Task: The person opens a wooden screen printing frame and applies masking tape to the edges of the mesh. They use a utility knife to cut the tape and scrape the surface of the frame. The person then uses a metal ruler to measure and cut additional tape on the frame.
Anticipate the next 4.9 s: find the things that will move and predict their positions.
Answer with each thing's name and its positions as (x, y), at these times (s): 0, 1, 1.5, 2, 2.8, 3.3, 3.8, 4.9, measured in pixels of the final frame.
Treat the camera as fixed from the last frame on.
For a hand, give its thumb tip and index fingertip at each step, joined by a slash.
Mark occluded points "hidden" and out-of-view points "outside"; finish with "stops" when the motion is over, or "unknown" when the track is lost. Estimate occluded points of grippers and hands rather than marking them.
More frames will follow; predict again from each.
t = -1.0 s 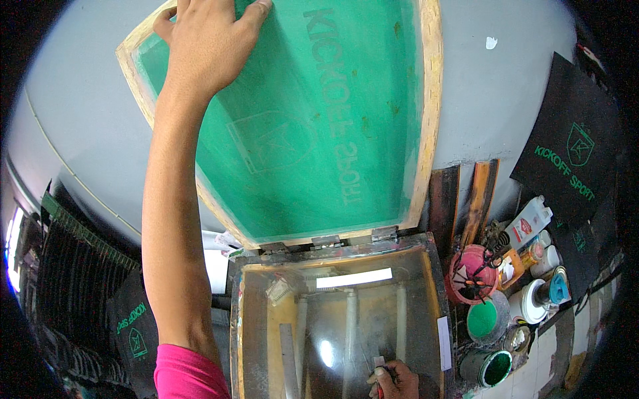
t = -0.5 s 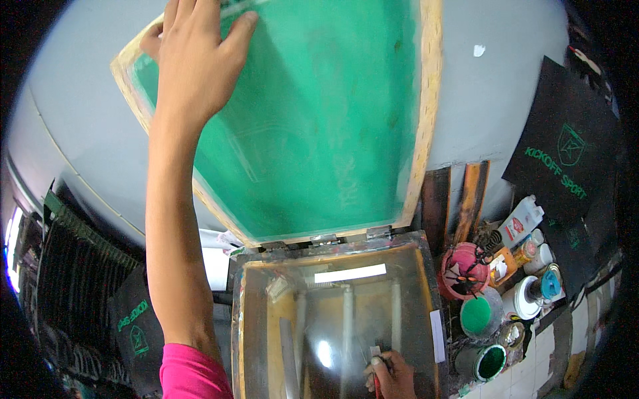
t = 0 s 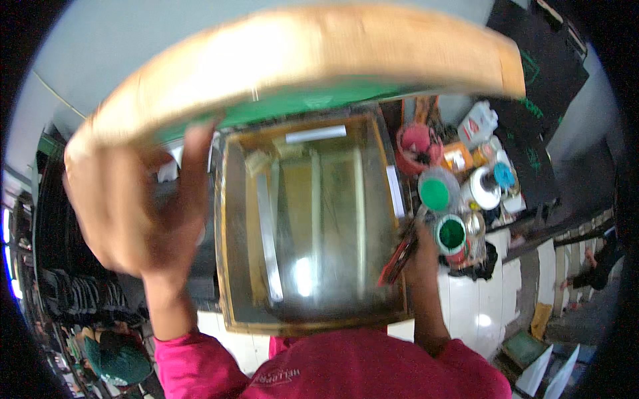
wooden screen printing frame with green mesh: (298, 88) (310, 228) (309, 239) (309, 240) (301, 214) (264, 40) (278, 19) (272, 23)
red utility knife: (398, 256) (433, 276) (433, 273) (433, 272) (411, 318) (378, 284) (366, 290) (367, 253)
left hand: (198, 123)/(169, 128) (306, 336)/(298, 319) (293, 334)/(296, 323) (310, 339)/(303, 319) (277, 331)/(283, 311) outside outside outside
right hand: (422, 224)/(410, 223) (429, 285)/(415, 271) (426, 291)/(415, 276) (425, 292)/(415, 276) (452, 268)/(435, 256) (379, 270)/(378, 256) (358, 295)/(361, 270) (366, 262)/(365, 253)

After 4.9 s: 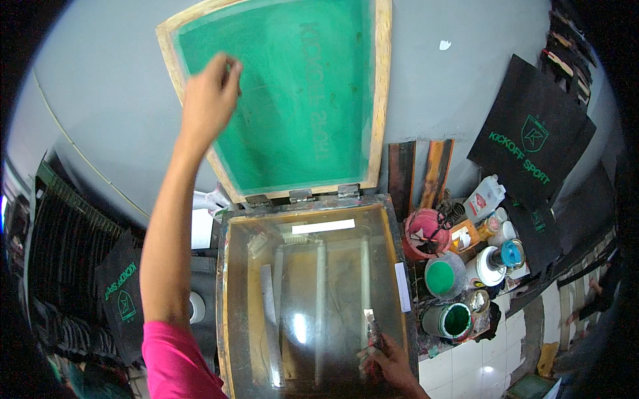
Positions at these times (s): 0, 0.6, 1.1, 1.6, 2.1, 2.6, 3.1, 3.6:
red utility knife: (372, 341) (380, 328) (382, 324) (379, 326) (351, 358) (288, 364) (212, 331) (211, 322)
metal ruler: (271, 325) (271, 325) (271, 325) (272, 326) (257, 332) (194, 327) (174, 311) (195, 314)
left hand: (241, 69)/(235, 66) (264, 300)/(256, 287) (267, 298)/(263, 289) (267, 299)/(259, 286) (261, 352)/(226, 330) (189, 352)/(193, 351) (184, 344)/(173, 328) (202, 373)/(206, 368)
right hand: (371, 350)/(370, 341) (376, 339)/(380, 331) (378, 333)/(379, 326) (384, 326)/(379, 323) (355, 358)/(349, 350) (291, 360)/(284, 353) (219, 344)/(224, 323) (221, 336)/(216, 322)

